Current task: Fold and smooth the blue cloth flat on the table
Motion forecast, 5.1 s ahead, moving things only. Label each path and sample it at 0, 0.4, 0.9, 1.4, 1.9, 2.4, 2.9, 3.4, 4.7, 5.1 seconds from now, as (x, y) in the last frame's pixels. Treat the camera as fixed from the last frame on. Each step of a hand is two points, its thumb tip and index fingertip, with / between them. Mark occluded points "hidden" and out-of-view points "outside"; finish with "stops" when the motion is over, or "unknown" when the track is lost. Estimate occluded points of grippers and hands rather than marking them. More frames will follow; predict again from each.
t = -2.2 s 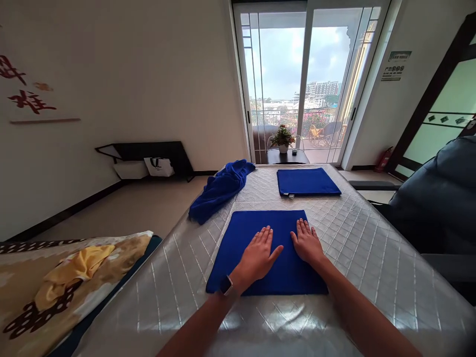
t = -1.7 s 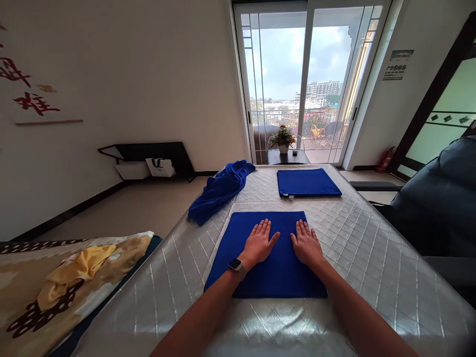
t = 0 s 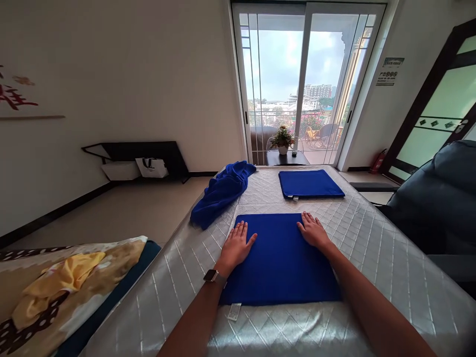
left hand: (256, 235)/(246, 223) (255, 235)/(246, 223) (251, 228)/(238, 220) (308, 225)/(302, 216) (255, 223)/(248, 214) stops
right hand: (298, 223)/(302, 213) (298, 223)/(302, 213) (299, 222)/(302, 213) (301, 224)/(301, 213) (299, 222)/(302, 213) (299, 223)/(302, 213) (300, 224)/(302, 213) (302, 240)/(305, 227) stops

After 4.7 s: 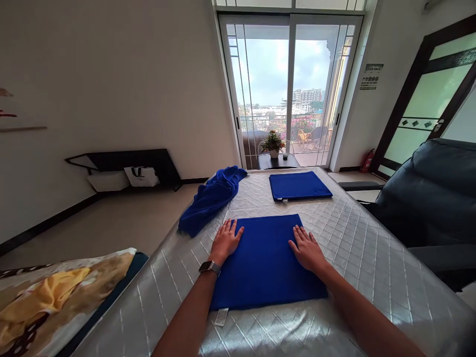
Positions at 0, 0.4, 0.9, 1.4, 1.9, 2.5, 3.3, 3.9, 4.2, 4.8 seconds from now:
right hand: (290, 241)/(293, 228) (289, 241)/(294, 228) (290, 241)/(294, 228) (292, 241)/(294, 228) (291, 241)/(294, 228) (291, 242)/(294, 229) (292, 260)/(297, 242) stops

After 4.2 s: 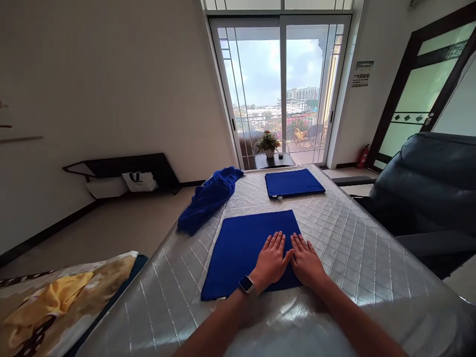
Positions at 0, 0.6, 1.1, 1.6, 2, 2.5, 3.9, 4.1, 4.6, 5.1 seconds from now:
left hand: (291, 252)/(287, 235) (240, 277)/(232, 255) (239, 280)/(231, 257) (239, 281)/(231, 256) (264, 277)/(256, 253) (288, 275)/(285, 250) (240, 284)/(230, 259) (240, 284)/(230, 260) (240, 277)/(235, 255) (286, 237)/(278, 226)
right hand: (289, 253)/(291, 238) (288, 254)/(292, 238) (289, 258)/(292, 241) (289, 269)/(294, 250) (289, 269)/(295, 249) (290, 270)/(293, 251) (283, 237)/(287, 225) (284, 238)/(288, 225) (286, 237)/(289, 225) (287, 237)/(289, 225)

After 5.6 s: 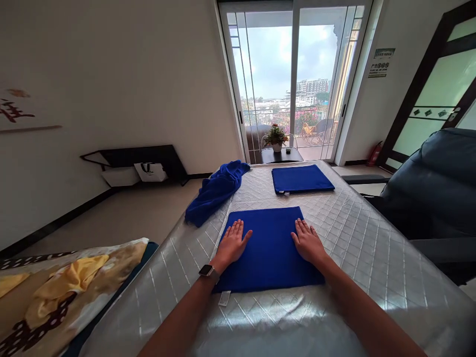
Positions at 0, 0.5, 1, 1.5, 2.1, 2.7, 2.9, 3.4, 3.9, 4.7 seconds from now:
left hand: (252, 232)/(243, 222) (244, 233)/(235, 222) (244, 232)/(235, 223) (244, 233)/(235, 222) (246, 231)/(235, 221) (297, 214)/(292, 209) (288, 218)/(284, 210) (241, 219)/(237, 212) stops
right hand: (293, 233)/(296, 221) (293, 234)/(296, 222) (288, 221)/(292, 212) (287, 216)/(292, 207) (288, 216)/(292, 207) (292, 218)/(291, 208) (290, 216)/(292, 206) (288, 216)/(292, 207) (288, 216)/(292, 207) (291, 226)/(296, 215)

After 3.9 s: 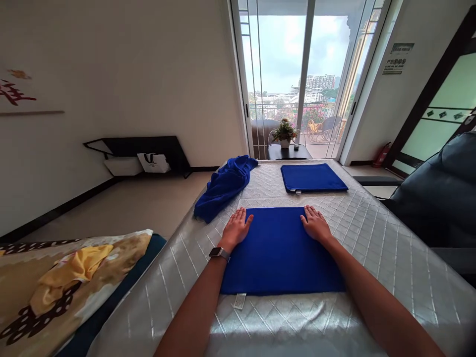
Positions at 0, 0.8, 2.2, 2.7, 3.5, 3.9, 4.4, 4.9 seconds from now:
left hand: (252, 217)/(245, 209) (253, 217)/(246, 208) (285, 226)/(279, 213) (259, 236)/(252, 223) (250, 237)/(242, 223) (250, 237)/(242, 223) (249, 236)/(242, 223) (249, 231)/(245, 221)
right hand: (302, 216)/(305, 206) (306, 226)/(309, 215) unknown

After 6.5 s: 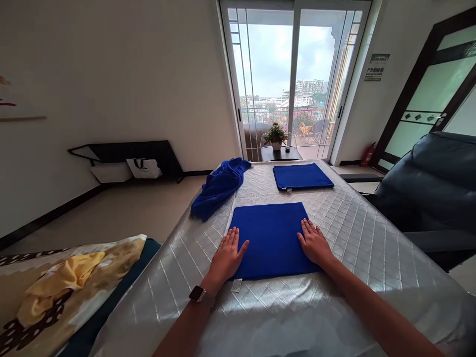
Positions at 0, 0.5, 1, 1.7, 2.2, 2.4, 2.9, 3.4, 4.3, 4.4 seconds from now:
left hand: (247, 243)/(239, 229) (247, 243)/(238, 230) (247, 242)/(239, 228) (306, 256)/(301, 236) (251, 265)/(244, 244) (251, 266)/(243, 244) (251, 265)/(243, 244) (250, 265)/(241, 244) (282, 243)/(276, 227) (293, 233)/(289, 219)
right hand: (299, 234)/(302, 221) (300, 252)/(304, 236) (301, 254)/(305, 237) (303, 254)/(305, 238) (302, 254)/(304, 238) (302, 255)/(303, 239) (302, 255)/(303, 239) (294, 220)/(297, 211) stops

